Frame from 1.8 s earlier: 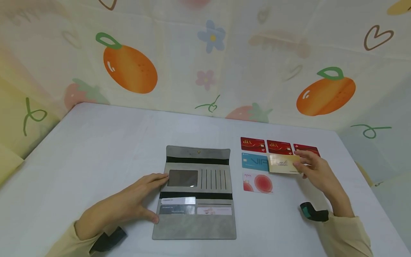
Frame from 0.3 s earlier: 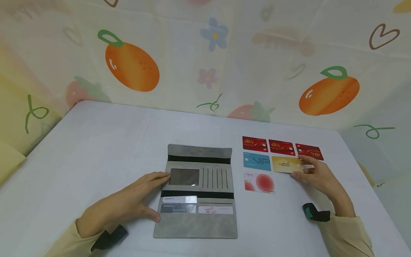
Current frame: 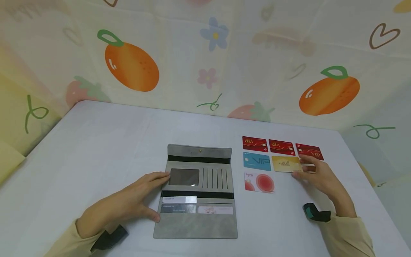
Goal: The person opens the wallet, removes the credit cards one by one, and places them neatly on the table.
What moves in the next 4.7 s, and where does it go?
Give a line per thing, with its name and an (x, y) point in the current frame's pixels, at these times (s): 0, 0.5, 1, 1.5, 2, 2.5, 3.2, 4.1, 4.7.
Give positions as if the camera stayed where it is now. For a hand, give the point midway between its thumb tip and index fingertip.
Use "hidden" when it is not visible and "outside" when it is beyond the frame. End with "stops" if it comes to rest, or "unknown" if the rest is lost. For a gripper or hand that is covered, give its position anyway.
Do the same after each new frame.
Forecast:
right hand: (290, 164) (288, 167) (288, 168) (284, 166) (276, 166) (266, 168) (246, 180) (222, 203) (218, 212)

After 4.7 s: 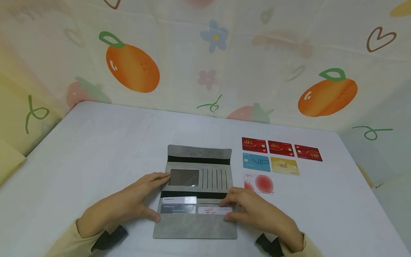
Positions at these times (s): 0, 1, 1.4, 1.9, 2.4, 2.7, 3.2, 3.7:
pale pink floral card: (215, 211) (215, 211) (215, 211) (215, 210) (216, 205) (216, 202) stops
right hand: (217, 212) (218, 210) (217, 207) (217, 205) (218, 197) (218, 195) (217, 201) (220, 197)

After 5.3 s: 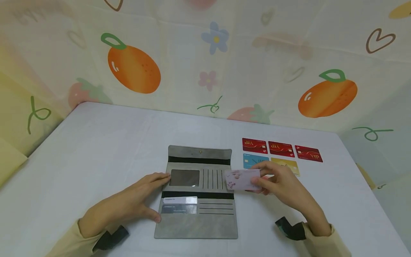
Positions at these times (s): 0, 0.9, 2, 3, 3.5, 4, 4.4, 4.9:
pale pink floral card: (243, 180) (268, 167) (293, 163) (313, 164) (317, 169) (316, 169) stops
right hand: (247, 176) (272, 162) (298, 157) (320, 160) (324, 164) (322, 166) stops

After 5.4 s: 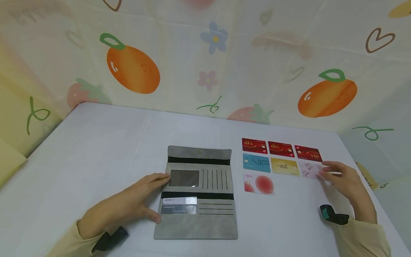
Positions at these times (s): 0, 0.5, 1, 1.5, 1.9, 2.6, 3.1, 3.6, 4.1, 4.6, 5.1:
right hand: (316, 166) (308, 163) (297, 162) (287, 161) (275, 162) (245, 177) (219, 189) (201, 195) (191, 197) (188, 198) (187, 197)

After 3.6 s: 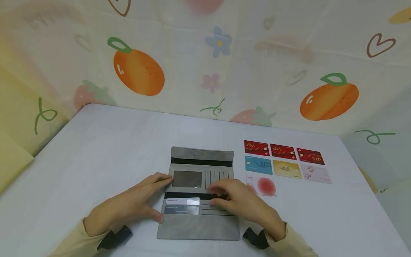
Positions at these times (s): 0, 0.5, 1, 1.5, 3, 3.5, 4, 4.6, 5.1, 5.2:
white diamond VIP card: (182, 202) (182, 202) (182, 202) (183, 202) (183, 200) (184, 199) (184, 198) (184, 197) (186, 191) (186, 192)
right hand: (204, 196) (194, 197) (191, 198) (190, 197) (191, 195) (190, 197) (190, 195) (190, 192) stops

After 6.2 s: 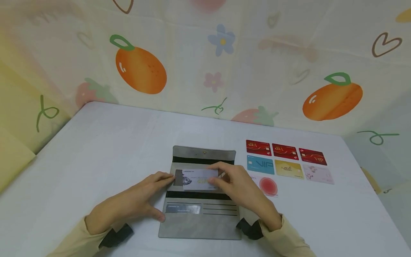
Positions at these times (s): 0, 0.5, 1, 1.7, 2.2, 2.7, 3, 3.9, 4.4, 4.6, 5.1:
white diamond VIP card: (200, 179) (217, 173) (233, 176) (258, 178) (273, 180) (289, 180) (296, 182) (297, 189) stops
right hand: (203, 175) (219, 172) (234, 172) (259, 174) (274, 174) (289, 173) (295, 175) (297, 182) stops

